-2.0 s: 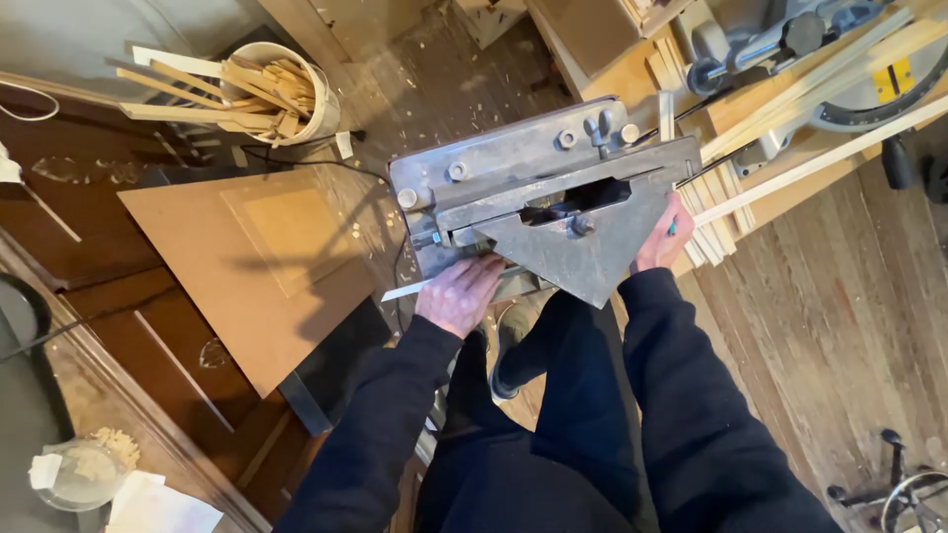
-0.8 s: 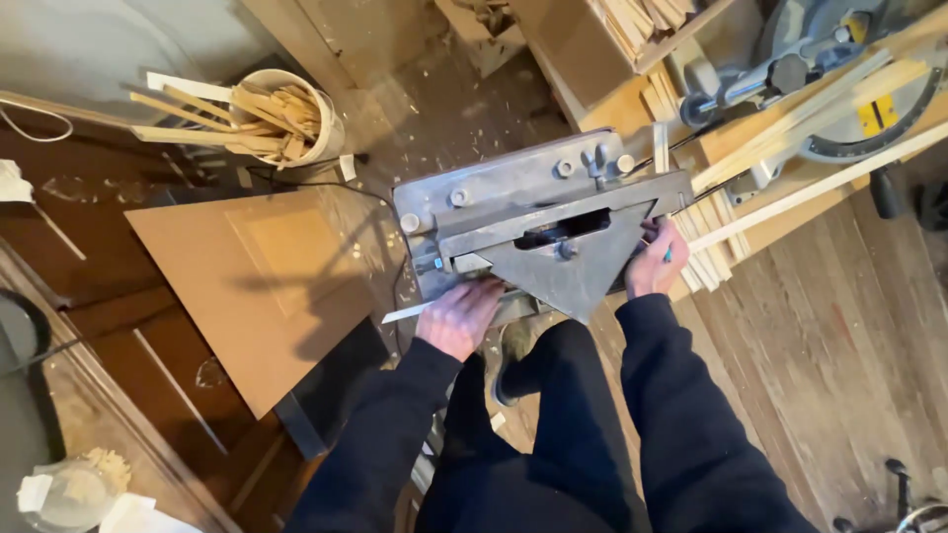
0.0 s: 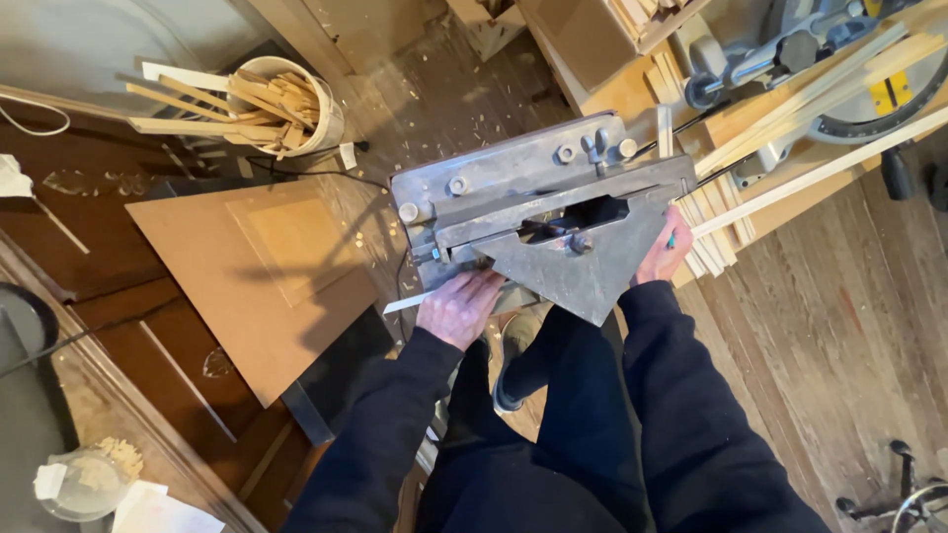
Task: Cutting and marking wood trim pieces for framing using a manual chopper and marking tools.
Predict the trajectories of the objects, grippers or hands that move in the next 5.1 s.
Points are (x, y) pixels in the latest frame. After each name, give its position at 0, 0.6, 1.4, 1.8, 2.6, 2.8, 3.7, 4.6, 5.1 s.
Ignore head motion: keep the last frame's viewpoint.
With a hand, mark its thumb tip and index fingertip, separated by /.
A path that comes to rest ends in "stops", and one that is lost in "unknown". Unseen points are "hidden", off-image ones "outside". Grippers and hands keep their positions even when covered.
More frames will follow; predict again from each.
teal pencil: (671, 240) (669, 241) (670, 240) (660, 237) (673, 286) (697, 303) (850, 403) (802, 332) (755, 347)
short mitered wood strip: (441, 295) (440, 293) (438, 289) (429, 293) (444, 411) (424, 426) (511, 256) (813, 264) (724, 344)
short mitered wood strip: (665, 139) (665, 139) (665, 139) (665, 139) (665, 139) (665, 139) outside outside outside
left hand: (490, 293)/(498, 273) (488, 292)/(497, 272) (476, 305)/(483, 296) (489, 296)/(487, 273) (450, 411)/(448, 398) (429, 415)/(427, 393) (506, 265)/(521, 255) (805, 356)/(819, 230) (744, 378)/(742, 301)
right hand: (671, 210)/(659, 221) (668, 212)/(655, 227) (669, 209)/(644, 207) (663, 207)/(648, 207) (663, 266)/(656, 257) (681, 278)/(678, 276) (812, 385)/(827, 364) (688, 361)/(697, 304) (651, 370)/(663, 306)

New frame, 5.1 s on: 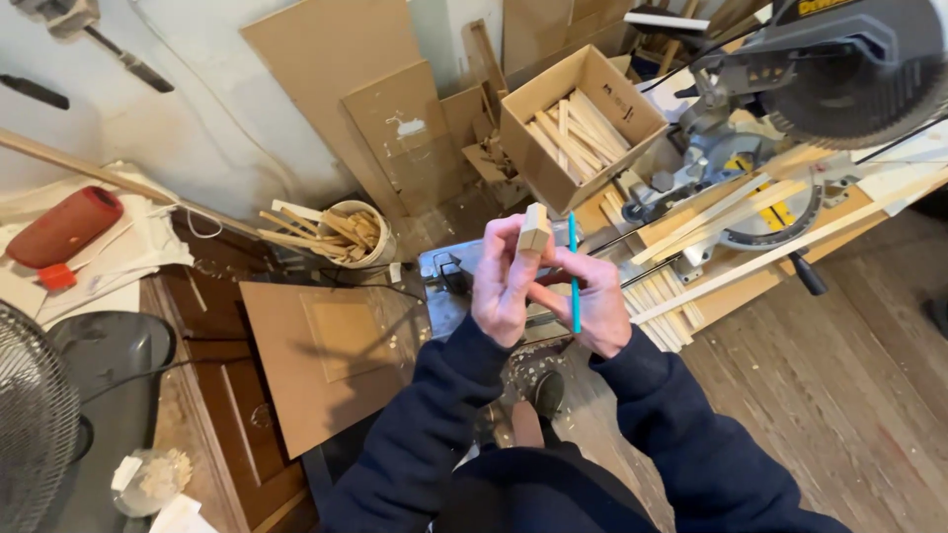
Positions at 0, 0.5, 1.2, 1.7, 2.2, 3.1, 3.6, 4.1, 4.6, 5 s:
teal pencil: (573, 272) (598, 311) (744, 402) (743, 265) (847, 283) (833, 414) (829, 438) outside outside outside
short mitered wood strip: (527, 244) (522, 253) (635, 384) (608, 403) (633, 355) hidden hidden hidden hidden hidden
short mitered wood strip: (539, 244) (541, 259) (750, 362) (739, 259) (826, 275) (853, 393) (833, 411) outside (729, 475) (737, 502)
long wood trim strip: (785, 249) (785, 249) (785, 249) (817, 225) (858, 265) (884, 377) (744, 507) outside (686, 497) (691, 488)
left hand: (533, 255)/(536, 228) (527, 272)/(545, 248) (638, 376)/(629, 370) (616, 409)/(601, 399) (638, 354)/(625, 352) (692, 311)/(709, 317) (648, 372)/(673, 393) (651, 407)/(677, 428) (646, 422)/(675, 400) (664, 431)/(689, 433)
right hand: (523, 289)/(524, 253) (543, 318)/(555, 291) (716, 401)/(723, 388) (741, 273)/(728, 266) (830, 299)/(808, 277) (799, 443)/(779, 418) (791, 432)/(773, 402) (804, 503)/(792, 483) (701, 506)/(720, 482) (680, 500)/(716, 484)

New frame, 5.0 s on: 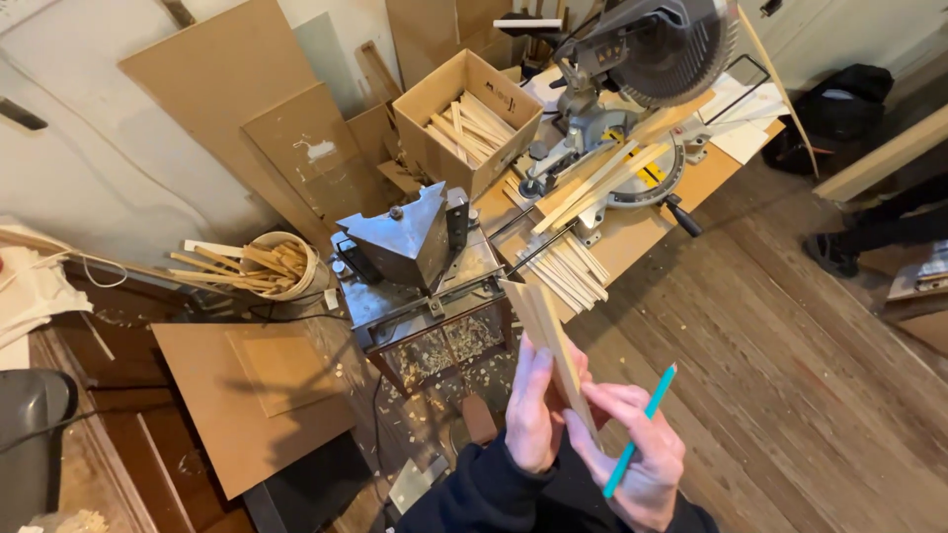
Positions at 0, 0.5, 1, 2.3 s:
teal pencil: (640, 431) (628, 443) (628, 466) (631, 475)
short mitered wood strip: (564, 363) (555, 390) (546, 419) (539, 435)
long wood trim strip: (551, 382) (554, 398) (551, 428) (549, 440)
left hand: (541, 352)/(565, 351) (537, 381)/(556, 383) (528, 403)/(550, 415) (527, 422)/(554, 432)
right hand: (568, 415)/(589, 386) (557, 424)/(580, 404) (549, 450)/(573, 429) (543, 464)/(573, 444)

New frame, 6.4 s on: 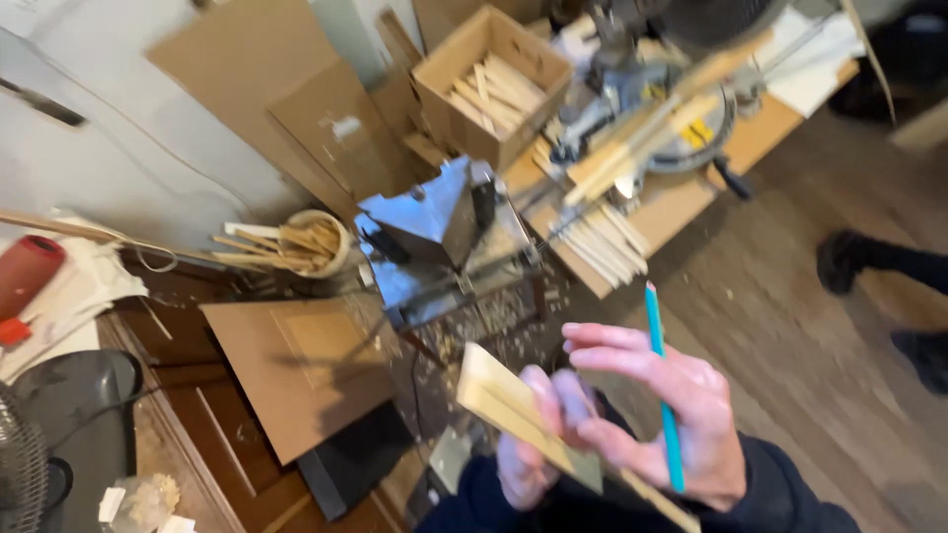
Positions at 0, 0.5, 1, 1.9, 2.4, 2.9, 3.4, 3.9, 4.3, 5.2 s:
teal pencil: (664, 385) (617, 429) (628, 417) (630, 419) (672, 457) (659, 450) (650, 453) (682, 399) (732, 406) (790, 321)
short mitered wood strip: (526, 426) (449, 396) (437, 389) (423, 397) (395, 387) (397, 391) (400, 393) (397, 388) (501, 316) (555, 218)
long wood trim strip: (607, 462) (605, 427) (624, 410) (692, 400) (639, 378) (640, 382) (643, 390) (620, 389) (647, 363) (690, 260)
left hand: (531, 450)/(555, 423) (438, 410)/(478, 384) (494, 424)/(500, 366) (529, 403)/(518, 368) (492, 385)/(487, 354) (503, 394)/(496, 358) (508, 398)/(501, 362) (501, 386)/(493, 354) (588, 328)/(581, 286) (591, 247)/(564, 240)
right hand: (576, 448)/(579, 363) (549, 459)/(559, 416) (559, 439)/(564, 397) (570, 420)/(576, 379) (648, 456)/(625, 397) (619, 427)/(602, 405) (608, 436)/(595, 413) (646, 401)/(638, 363) (687, 418)/(681, 385) (760, 323)/(755, 295)

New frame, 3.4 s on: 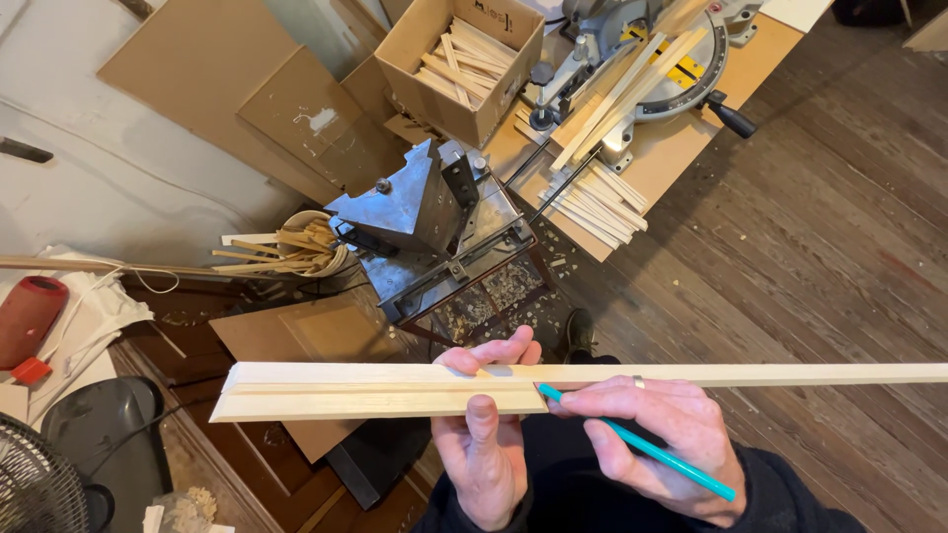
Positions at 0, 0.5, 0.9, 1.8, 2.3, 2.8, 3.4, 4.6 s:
teal pencil: (634, 440) (670, 375) (737, 365) (798, 266) (704, 266) (556, 208) (546, 221) (545, 266)
short mitered wood strip: (376, 404) (376, 397) (479, 308) (545, 187) (530, 171) stops
long wood trim strip: (622, 375) (603, 372) (639, 335) (687, 213) (669, 255) (526, 211) (531, 193) (527, 197)
left hand: (480, 400)/(476, 360) (477, 385)/(470, 351) (566, 311)/(558, 265) (585, 212)/(556, 208) (559, 299)/(566, 270) (401, 313)/(401, 289) (418, 307)/(414, 290) (411, 297)/(404, 279)
right hand: (591, 425)/(574, 404) (634, 380)/(621, 342) (691, 383)/(683, 349) (766, 271)/(758, 243) (686, 276)/(662, 252) (544, 225)/(531, 216) (527, 228)/(519, 220) (534, 250)/(523, 238)

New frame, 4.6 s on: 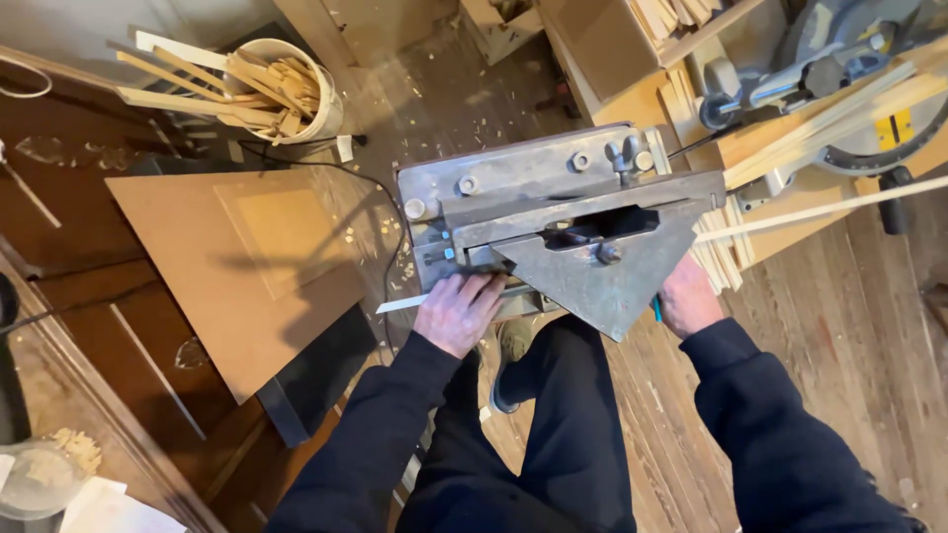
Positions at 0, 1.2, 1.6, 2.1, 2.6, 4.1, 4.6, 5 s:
teal pencil: (656, 306) (649, 299) (656, 313) (648, 311) (648, 279) (797, 209) (671, 258) (672, 258)
long wood trim strip: (708, 237) (694, 243) (728, 237) (715, 244) (691, 247) (910, 144) (855, 147) (855, 147)
short mitered wood strip: hidden hidden hidden hidden hidden (418, 296) (441, 294) (444, 291)
right hand: (649, 281)/(640, 259) (630, 284)/(624, 267) (648, 280)/(640, 261) (647, 283)/(638, 263) (630, 278)/(631, 262) (788, 217)/(778, 204) (671, 226)/(666, 228) (659, 224)/(664, 217)

